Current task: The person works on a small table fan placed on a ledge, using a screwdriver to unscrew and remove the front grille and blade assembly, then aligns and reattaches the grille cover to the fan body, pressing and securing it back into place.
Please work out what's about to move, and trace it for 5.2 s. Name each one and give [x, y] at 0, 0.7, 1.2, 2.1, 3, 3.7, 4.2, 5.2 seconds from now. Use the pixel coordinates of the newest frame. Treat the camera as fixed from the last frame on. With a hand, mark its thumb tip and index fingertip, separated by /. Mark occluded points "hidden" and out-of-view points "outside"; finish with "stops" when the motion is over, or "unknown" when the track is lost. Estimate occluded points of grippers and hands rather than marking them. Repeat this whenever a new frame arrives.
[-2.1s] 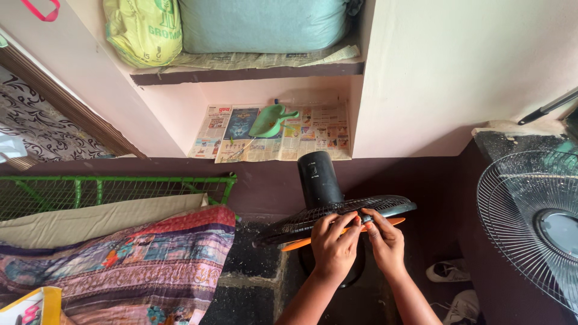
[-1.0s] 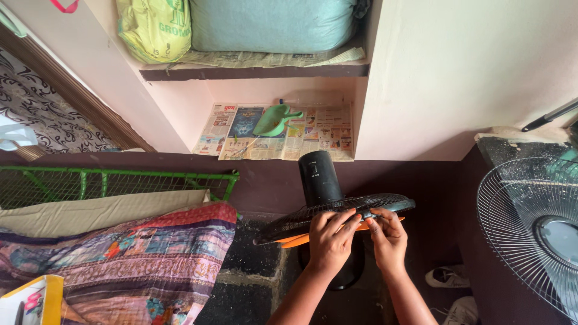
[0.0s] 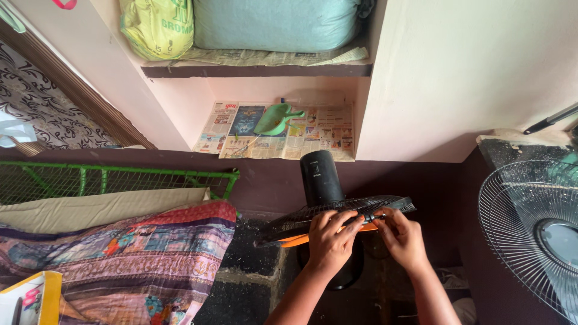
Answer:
left hand: [357, 226]/[362, 217] [371, 221]/[366, 207] [366, 216]/[369, 212] stops
right hand: [378, 223]/[378, 213] [376, 223]/[377, 213] [415, 215]/[407, 196] [401, 222]/[404, 211] [405, 221]/[395, 214] [379, 217]/[378, 208] [380, 219]/[380, 211] [381, 218]/[379, 214]

